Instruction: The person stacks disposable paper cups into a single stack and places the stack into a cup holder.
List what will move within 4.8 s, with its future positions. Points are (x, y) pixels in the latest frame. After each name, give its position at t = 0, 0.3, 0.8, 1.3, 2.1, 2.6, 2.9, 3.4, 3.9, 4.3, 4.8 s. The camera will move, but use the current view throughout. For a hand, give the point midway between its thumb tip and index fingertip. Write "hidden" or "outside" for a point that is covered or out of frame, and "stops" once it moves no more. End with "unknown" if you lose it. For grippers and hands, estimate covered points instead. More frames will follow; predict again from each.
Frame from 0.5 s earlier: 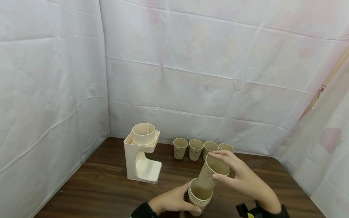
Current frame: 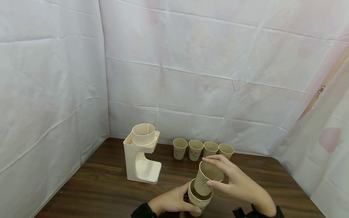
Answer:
beige paper cup: (208, 178) (204, 183) (202, 186) stops
right hand: (206, 173) (200, 179) (196, 184) (194, 190) (193, 193) (195, 191) (200, 184) (207, 178) (216, 165) (222, 161) (227, 155)

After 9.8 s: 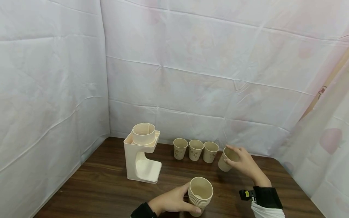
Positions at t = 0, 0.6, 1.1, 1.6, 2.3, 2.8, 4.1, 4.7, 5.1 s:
beige paper cup: (227, 159) (226, 161) (224, 165) (219, 172) (210, 178) (206, 181) (202, 187) (201, 190) (201, 190)
right hand: (225, 154) (224, 156) (221, 160) (216, 167) (206, 174) (202, 177) (194, 189) (193, 193) (193, 193)

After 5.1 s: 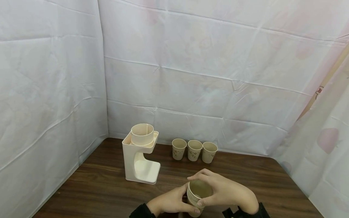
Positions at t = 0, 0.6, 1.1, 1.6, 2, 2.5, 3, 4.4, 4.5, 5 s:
right hand: (192, 193) (192, 190) (198, 181) (203, 172) (205, 166) (208, 161) (211, 157) (208, 147) stops

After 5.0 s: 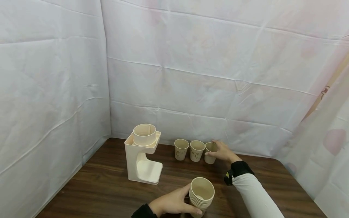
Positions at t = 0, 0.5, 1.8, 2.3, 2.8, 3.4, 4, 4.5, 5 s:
beige paper cup: (210, 153) (211, 153) (216, 155) (218, 157) (218, 160) (217, 162) (216, 162) (214, 165) (211, 175)
right hand: (209, 148) (208, 146) (213, 148) (215, 150) (215, 153) (213, 156) (212, 157) (210, 163) (207, 171)

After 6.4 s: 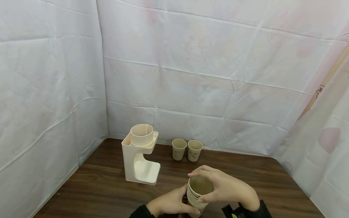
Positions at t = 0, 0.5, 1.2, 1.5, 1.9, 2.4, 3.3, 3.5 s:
right hand: (193, 190) (192, 192) (193, 193) (193, 186) (196, 180) (200, 172) (205, 162) (205, 161)

